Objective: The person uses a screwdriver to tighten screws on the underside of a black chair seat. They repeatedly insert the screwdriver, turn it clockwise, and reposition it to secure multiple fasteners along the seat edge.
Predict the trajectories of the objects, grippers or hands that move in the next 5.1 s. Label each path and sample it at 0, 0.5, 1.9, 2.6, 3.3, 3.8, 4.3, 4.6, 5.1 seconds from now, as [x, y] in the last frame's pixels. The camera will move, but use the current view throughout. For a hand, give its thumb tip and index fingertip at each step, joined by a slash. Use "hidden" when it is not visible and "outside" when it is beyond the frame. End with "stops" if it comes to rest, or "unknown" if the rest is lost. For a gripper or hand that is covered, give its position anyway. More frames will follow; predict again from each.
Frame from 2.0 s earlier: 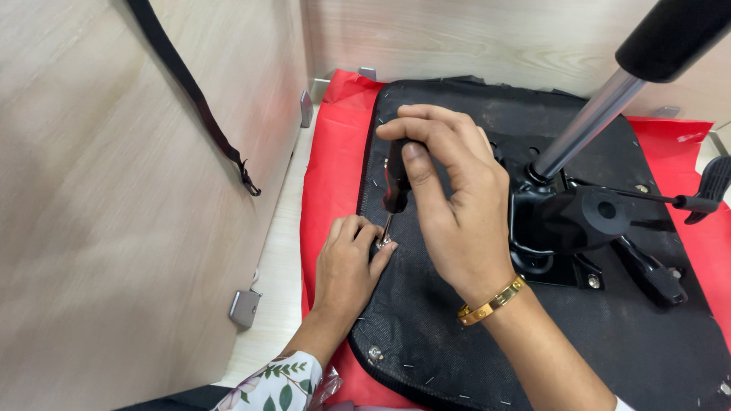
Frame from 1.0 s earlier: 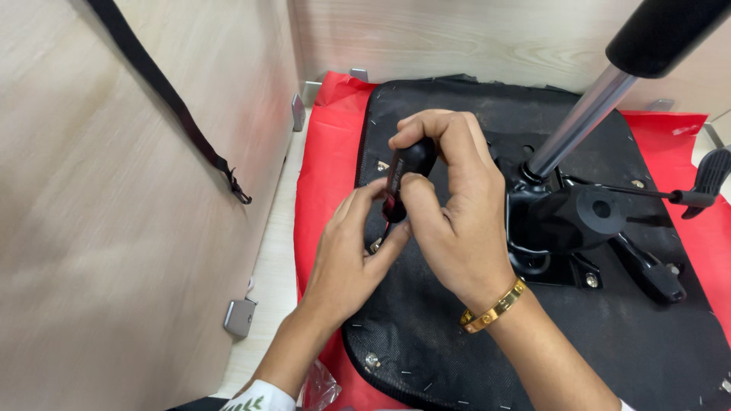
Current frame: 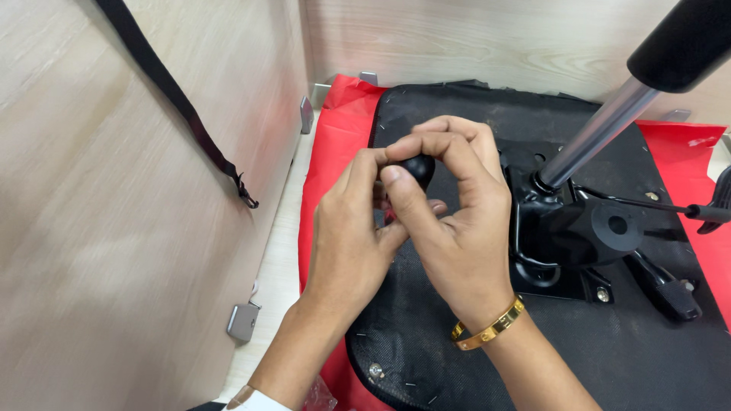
left hand: [428, 206]/[393, 165] [430, 201]/[406, 157] [439, 197]/[404, 144] [420, 209]/[404, 162] [397, 249]/[384, 231] [393, 254]/[389, 243] [394, 256]/[387, 246] [397, 252]/[383, 244] [417, 219]/[407, 174]
right hand: [398, 172]/[401, 154] [406, 170]/[400, 154] [415, 165]/[406, 137] [417, 173]/[406, 149] [399, 180]/[404, 153] [393, 187]/[419, 137] [412, 186]/[414, 137] [403, 172]/[411, 144] [378, 192]/[406, 154]

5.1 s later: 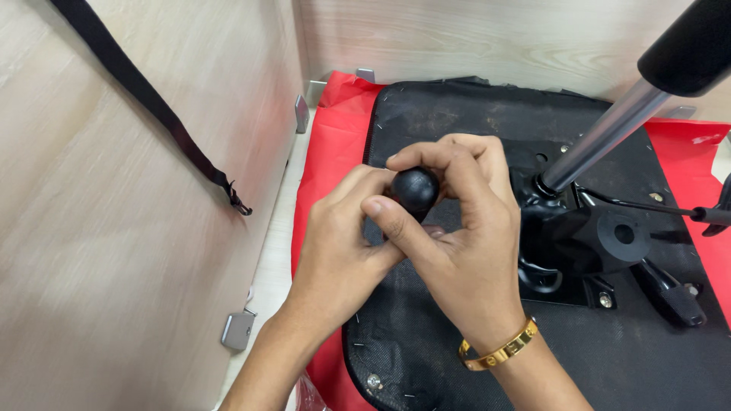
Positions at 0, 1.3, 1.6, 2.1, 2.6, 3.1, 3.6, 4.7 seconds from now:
left hand: [415, 231]/[404, 184] [416, 215]/[405, 145] [435, 223]/[404, 161] [431, 226]/[405, 153] [428, 220]/[409, 147] [429, 224]/[407, 150] [425, 228]/[405, 135] [426, 228]/[405, 129]
right hand: [373, 203]/[403, 164] [422, 202]/[421, 155] [386, 204]/[412, 159] [391, 204]/[413, 163] [390, 207]/[413, 160] [387, 207]/[411, 158] [394, 205]/[404, 152] [390, 206]/[412, 155]

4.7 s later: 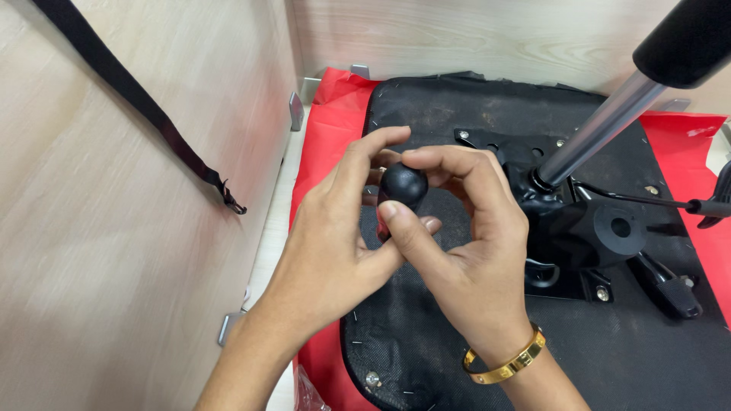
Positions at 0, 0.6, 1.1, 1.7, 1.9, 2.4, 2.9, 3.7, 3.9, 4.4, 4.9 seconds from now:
black and red screwdriver: [399, 194] [409, 198] [406, 198] [420, 200] [416, 194] [402, 185] [408, 178] [400, 173] [397, 171] [404, 167] [414, 177]
left hand: [424, 226]/[404, 126] [429, 227]/[403, 128] [428, 229]/[413, 146] [431, 226]/[417, 157] [424, 220]/[414, 144] [420, 206]/[408, 134] [449, 185]/[443, 174] [441, 178]/[435, 160] [437, 168]/[421, 169] [445, 186]/[441, 181] [427, 204]/[427, 200]
right hand: [388, 205]/[411, 153] [389, 207]/[426, 157] [395, 204]/[420, 159] [402, 203]/[414, 161] [415, 202]/[412, 147] [407, 192]/[404, 137] [398, 187]/[405, 138] [405, 179]/[403, 126] [397, 181]/[401, 129] [387, 176]/[410, 127] [390, 167]/[439, 146]

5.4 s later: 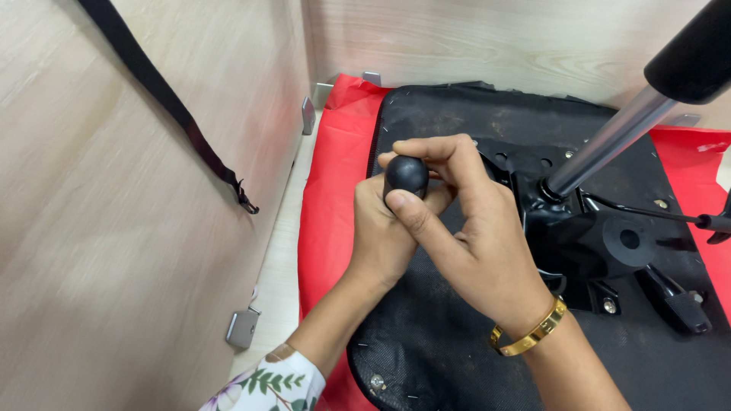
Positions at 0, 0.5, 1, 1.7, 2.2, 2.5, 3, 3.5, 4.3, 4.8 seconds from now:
black and red screwdriver: [404, 185] [400, 185] [409, 186] [409, 183] [426, 181] [439, 193] [437, 191] [467, 224] [424, 231] [420, 224]
left hand: [450, 193]/[435, 199] [424, 202]/[416, 210] [420, 215]/[423, 204] [455, 172]/[444, 176] [465, 201]/[443, 199] [461, 215]/[444, 198] [461, 205]/[451, 204] [409, 269]/[398, 245] [390, 263]/[389, 251] [394, 257]/[388, 252]
right hand: [390, 194]/[403, 150] [382, 190]/[414, 153] [383, 184]/[426, 155] [382, 193]/[426, 155] [393, 176]/[456, 160] [405, 186]/[443, 152] [408, 169]/[394, 159] [468, 189]/[478, 166] [423, 161]/[422, 216] [402, 153]/[400, 213]

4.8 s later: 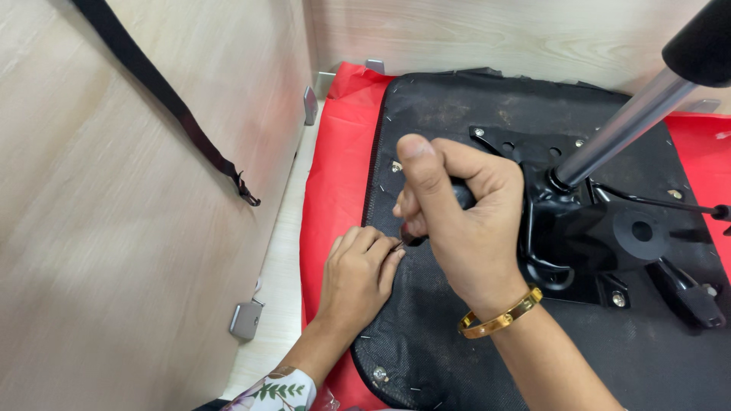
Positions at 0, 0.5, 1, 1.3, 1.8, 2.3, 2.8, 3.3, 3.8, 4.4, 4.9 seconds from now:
black and red screwdriver: [432, 219] [429, 216] [416, 212] [415, 220] [424, 232] [429, 239] [427, 236] [411, 231] [405, 216] [404, 223] [413, 227]
right hand: [413, 143]/[410, 207] [394, 148]/[394, 209] [387, 141]/[382, 204] [387, 152]/[374, 179] [393, 190]/[383, 211] [409, 184]/[395, 206] [411, 175]/[396, 200] [385, 173]/[371, 174] [384, 143]/[389, 160] [373, 161]/[369, 207] [365, 166]/[369, 215]

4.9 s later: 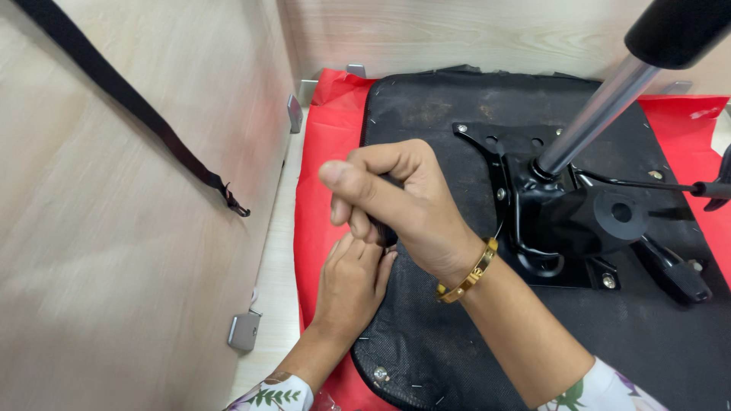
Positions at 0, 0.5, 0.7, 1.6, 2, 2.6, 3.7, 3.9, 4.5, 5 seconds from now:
black and red screwdriver: [385, 224] [374, 213] [378, 205] [390, 194] [395, 193] [394, 189] [386, 193] [387, 196] [382, 201] [367, 202]
right hand: [335, 169]/[343, 215] [337, 135]/[313, 140] [343, 127]/[320, 139] [380, 94]/[357, 81] [377, 92]/[348, 102] [385, 83]/[355, 88] [359, 120]/[329, 142] [360, 124]/[335, 149] [338, 133]/[319, 162] [352, 90]/[328, 116]

